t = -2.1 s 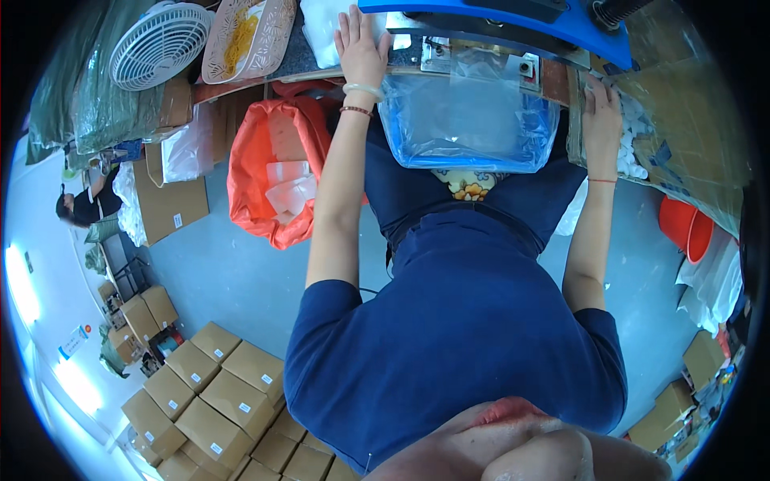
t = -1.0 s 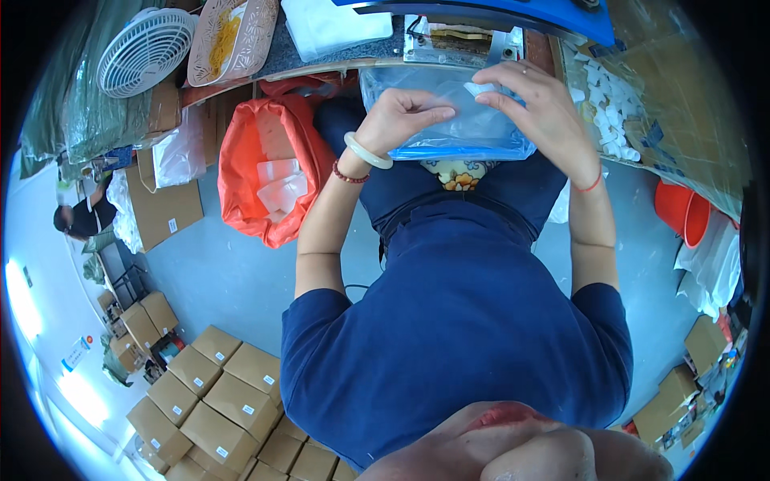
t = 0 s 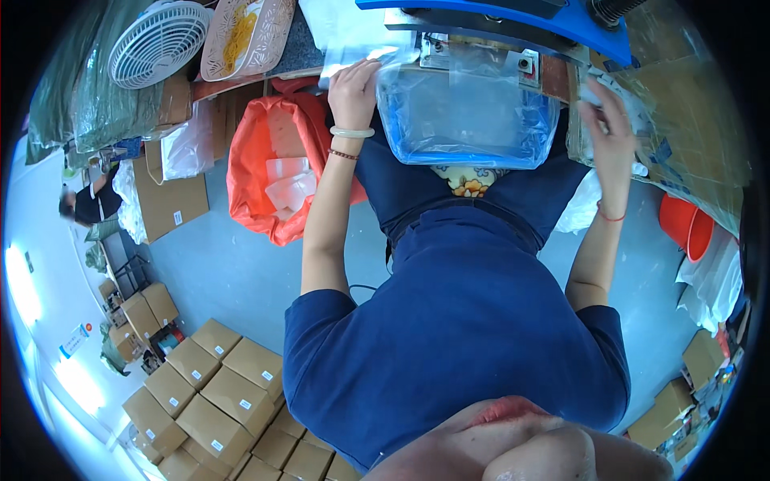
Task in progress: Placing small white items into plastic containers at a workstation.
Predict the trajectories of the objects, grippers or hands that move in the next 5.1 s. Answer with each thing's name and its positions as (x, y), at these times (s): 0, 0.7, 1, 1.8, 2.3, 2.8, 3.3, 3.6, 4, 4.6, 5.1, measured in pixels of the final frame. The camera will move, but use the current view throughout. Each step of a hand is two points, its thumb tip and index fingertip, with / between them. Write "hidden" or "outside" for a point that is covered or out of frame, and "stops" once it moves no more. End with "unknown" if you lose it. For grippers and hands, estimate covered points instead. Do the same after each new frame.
clear plastic pouch: (367, 51) (487, 125) (481, 104) (478, 89) hidden hidden hidden hidden hidden hidden hidden
white plastic spout: (590, 94) (502, 83) (497, 72) (486, 48) hidden hidden hidden hidden hidden hidden hidden
clear plastic pouch: hidden hidden hidden (434, 75) (490, 123) (477, 81) hidden hidden hidden hidden hidden
white plastic spout: hidden hidden hidden (514, 106) (507, 84) hidden hidden hidden hidden hidden hidden
clear plastic pouch: hidden hidden hidden hidden hidden hidden (420, 67) (465, 110) (485, 100) (486, 86) hidden
white plastic spout: hidden hidden hidden hidden hidden hidden (529, 115) (496, 93) (486, 45) hidden hidden
clear plastic pouch: hidden hidden hidden hidden hidden hidden hidden hidden hidden (370, 54) (444, 94)
white plastic spout: hidden hidden hidden hidden hidden hidden hidden hidden hidden (590, 90) (488, 74)
left hand: (376, 74)/(377, 64) (473, 123)/(481, 122) (471, 75)/(479, 73) (411, 89)/(407, 79) (468, 117)/(476, 117) (401, 35)/(391, 24) (405, 84)/(403, 75) (454, 111)/(455, 103) (468, 79)/(476, 78) (368, 73)/(375, 61) (440, 103)/(443, 92)
right hand: (580, 106)/(585, 87) (505, 90)/(499, 72) (597, 149)/(596, 140) (511, 118)/(512, 96) (511, 96)/(510, 76) (594, 89)/(596, 80) (529, 120)/(535, 101) (500, 107)/(503, 85) (563, 84)/(566, 65) (586, 98)/(589, 81) (491, 88)/(490, 64)

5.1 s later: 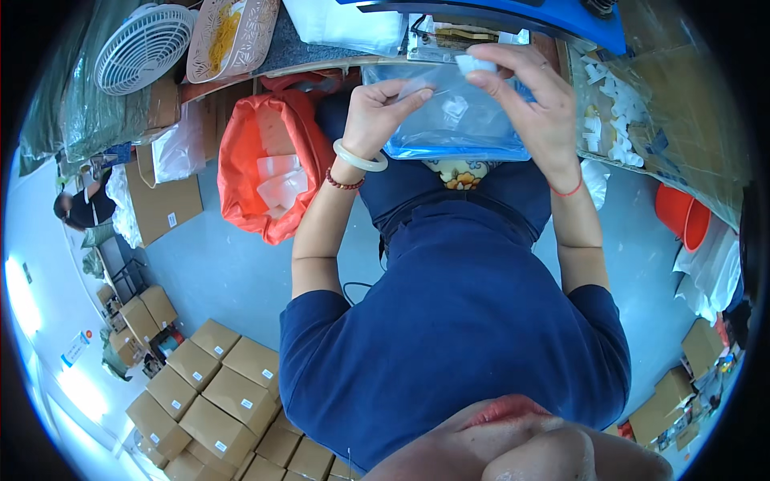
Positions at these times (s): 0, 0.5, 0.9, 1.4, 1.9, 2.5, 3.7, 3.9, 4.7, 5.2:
clear plastic pouch: (431, 87) (461, 84) (472, 118) (474, 94) (473, 75) hidden hidden hidden hidden hidden
white plastic spout: (474, 65) (502, 82) (492, 92) hidden hidden hidden hidden hidden hidden hidden
clear plastic pouch: hidden hidden hidden hidden (355, 54) (468, 123) (467, 84) hidden hidden hidden
white plastic spout: hidden hidden hidden hidden (591, 85) (483, 98) (472, 41) hidden hidden hidden
clear plastic pouch: hidden hidden hidden hidden hidden hidden (428, 80) (453, 110) (462, 72) hidden
white plastic spout: hidden hidden hidden hidden hidden hidden (486, 73) (475, 90) (474, 58) (473, 38)
left hand: (427, 96)/(430, 85) (455, 97)/(455, 90) (466, 119)/(469, 116) (457, 72)/(463, 73) (370, 62)/(367, 56) (453, 114)/(457, 110) (422, 98)/(420, 88) (443, 110)/(442, 103) (384, 54)/(372, 29) (415, 90)/(411, 80)
right hand: (478, 79)/(476, 54) (501, 95)/(501, 73) (498, 95)/(495, 76) (587, 121)/(585, 107) (592, 92)/(596, 75) (495, 96)/(487, 77) (492, 91)/(493, 67) (487, 97)/(483, 79) (581, 91)/(576, 74) (501, 104)/(504, 82)

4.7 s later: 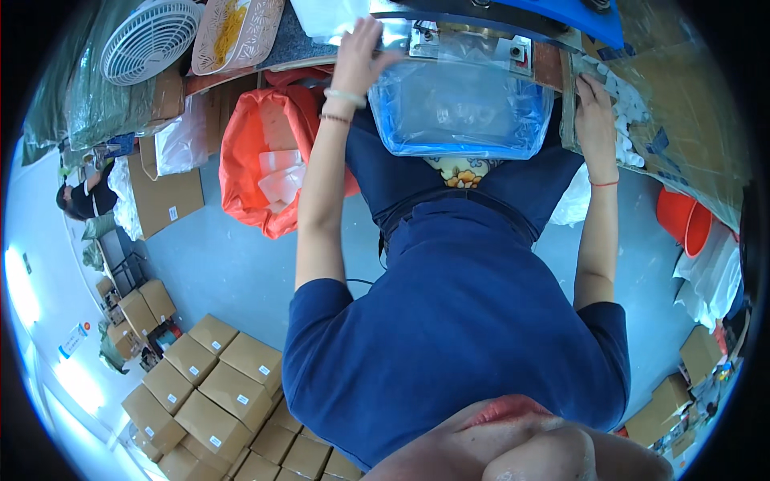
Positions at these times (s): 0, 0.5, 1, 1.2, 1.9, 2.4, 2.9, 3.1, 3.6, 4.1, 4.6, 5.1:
white plastic spout: (479, 53) (478, 34) hidden hidden hidden hidden hidden hidden hidden hidden hidden hidden
clear plastic pouch: hidden (432, 73) (481, 95) (479, 88) (476, 85) hidden hidden hidden hidden hidden hidden hidden
white plastic spout: hidden (504, 81) (494, 47) hidden hidden hidden hidden hidden hidden hidden hidden hidden
clear plastic pouch: hidden hidden hidden hidden (367, 43) (362, 42) (432, 74) (449, 98) (481, 88) (474, 80) (474, 80) hidden
white plastic spout: hidden hidden hidden hidden hidden (597, 92) (504, 93) (484, 78) (480, 35) (480, 35) (480, 35) hidden
clear plastic pouch: hidden hidden hidden hidden hidden hidden hidden hidden hidden hidden (386, 46) (361, 55)
white plastic spout: hidden hidden hidden hidden hidden hidden hidden hidden hidden hidden (591, 83) (515, 112)
left hand: (390, 49)/(380, 24) (419, 83)/(416, 74) (466, 83)/(477, 85) (467, 57)/(476, 58) (374, 53)/(377, 41) (378, 45)/(377, 36) (415, 83)/(411, 74) (447, 100)/(446, 91) (470, 67)/(480, 65) (393, 44)/(382, 21) (382, 59)/(384, 48) (375, 61)/(379, 53)
right hand: (584, 93)/(580, 76) (503, 99)/(507, 77) (523, 57)/(524, 41) (591, 78)/(595, 64) (589, 90)/(595, 79) (594, 93)/(600, 80) (500, 107)/(502, 84) (490, 91)/(493, 68) (595, 79)/(600, 62) (595, 88)/(598, 76) (589, 94)/(590, 76) (509, 118)/(510, 99)

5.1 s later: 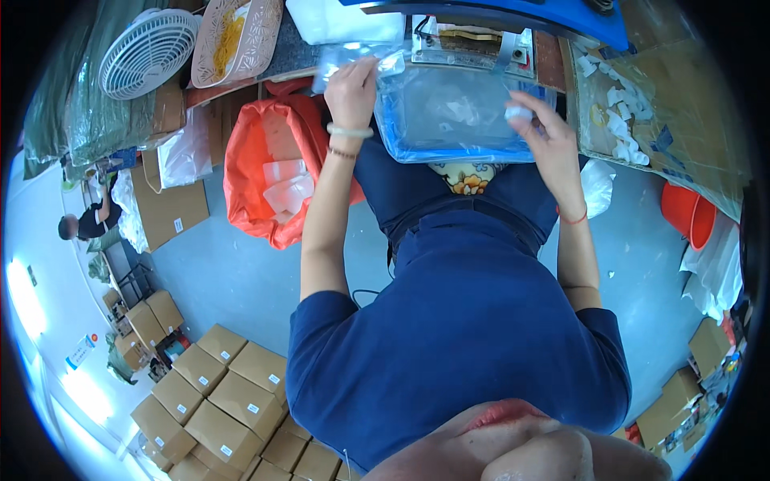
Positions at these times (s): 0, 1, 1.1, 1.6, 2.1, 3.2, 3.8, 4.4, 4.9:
clear plastic pouch: (359, 64) (479, 92) (479, 95) (479, 78) hidden hidden hidden hidden hidden
white plastic spout: (517, 114) (476, 35) hidden hidden hidden hidden hidden hidden hidden
clear plastic pouch: hidden hidden hidden (354, 58) (453, 100) (470, 86) hidden hidden hidden
white plastic spout: hidden hidden hidden (587, 81) (483, 81) hidden hidden hidden hidden
clear plastic pouch: hidden hidden hidden hidden hidden (352, 54) (356, 56) (476, 125) (483, 84)
white plastic spout: hidden hidden hidden hidden hidden (585, 83) (504, 100) (493, 98) hidden
left hand: (373, 69)/(376, 61) (469, 61)/(481, 63) (469, 63)/(478, 65) (372, 69)/(372, 58) (452, 102)/(451, 94) (371, 65)/(371, 55) (371, 68)/(371, 59) (462, 121)/(466, 116) (464, 65)/(470, 63)
right hand: (512, 123)/(513, 102) (582, 67)/(581, 54) (589, 71)/(586, 54) (579, 88)/(583, 72) (491, 94)/(494, 70) (580, 89)/(585, 76) (502, 112)/(503, 93) (501, 105)/(497, 82) (604, 88)/(610, 83)

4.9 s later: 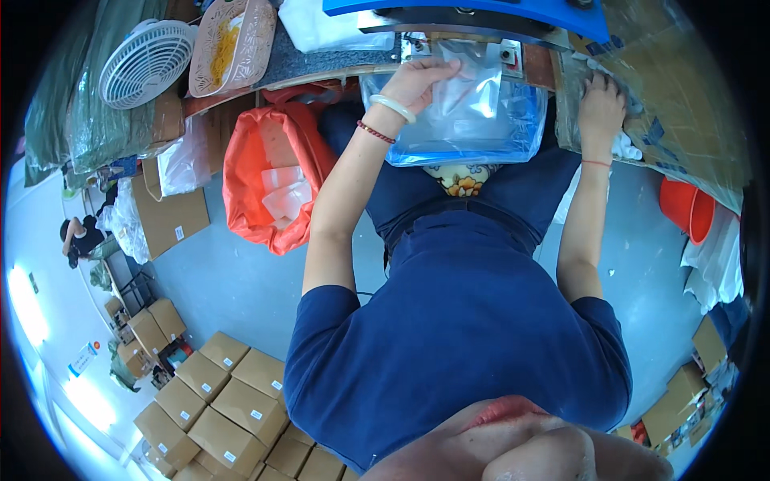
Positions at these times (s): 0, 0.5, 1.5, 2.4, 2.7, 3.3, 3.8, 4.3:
clear plastic pouch: hidden (347, 64) (470, 115) (469, 80) hidden hidden hidden hidden
white plastic spout: hidden (580, 76) (490, 61) hidden hidden hidden hidden hidden
clear plastic pouch: hidden hidden hidden hidden hidden (322, 20) (367, 65) (456, 119)
white plastic spout: hidden hidden hidden hidden hidden hidden (558, 82) (475, 92)
left hand: (451, 68)/(456, 66) (359, 76)/(361, 65) (464, 109)/(468, 108) (456, 57)/(467, 59) (365, 33)/(347, 23) (344, 23)/(307, 6) (386, 77)/(384, 67) (450, 115)/(451, 108)
right hand: (591, 83)/(596, 78) (568, 80)/(572, 68) (491, 68)/(488, 56) (581, 77)/(588, 64) (591, 83)/(601, 76) (590, 98)/(594, 85) (555, 93)/(558, 78) (480, 97)/(478, 79)

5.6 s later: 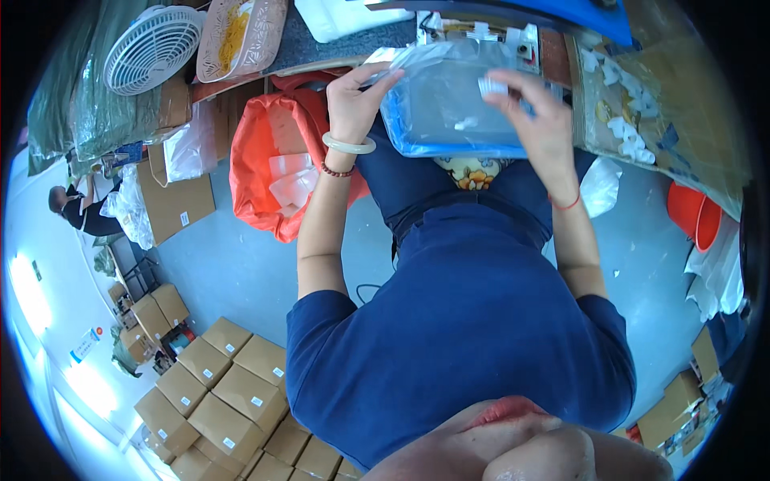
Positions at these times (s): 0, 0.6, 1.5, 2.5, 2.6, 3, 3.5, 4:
clear plastic pouch: (411, 58) (472, 94) (482, 72) hidden hidden hidden hidden hidden
white plastic spout: (492, 87) (472, 33) hidden hidden hidden hidden hidden hidden
clear plastic pouch: hidden hidden (359, 38) (481, 104) (483, 89) (478, 69) hidden hidden
white plastic spout: hidden hidden (594, 67) (493, 54) (483, 33) hidden hidden hidden
clear plastic pouch: hidden hidden hidden hidden hidden hidden (406, 56) (483, 113)
white plastic spout: hidden hidden hidden hidden hidden hidden (510, 96) (499, 71)
left hand: (397, 78)/(390, 69) (462, 69)/(473, 69) (388, 55)/(377, 28) (462, 95)/(472, 95) (464, 69)/(475, 68) (397, 38)/(388, 26) (397, 74)/(392, 66) (465, 103)/(472, 103)
right hand: (493, 101)/(492, 79) (553, 59)/(558, 45) (594, 74)/(593, 58) (515, 68)/(511, 50) (570, 74)/(571, 57) (591, 77)/(599, 67) (509, 104)/(511, 83) (505, 74)/(504, 59)

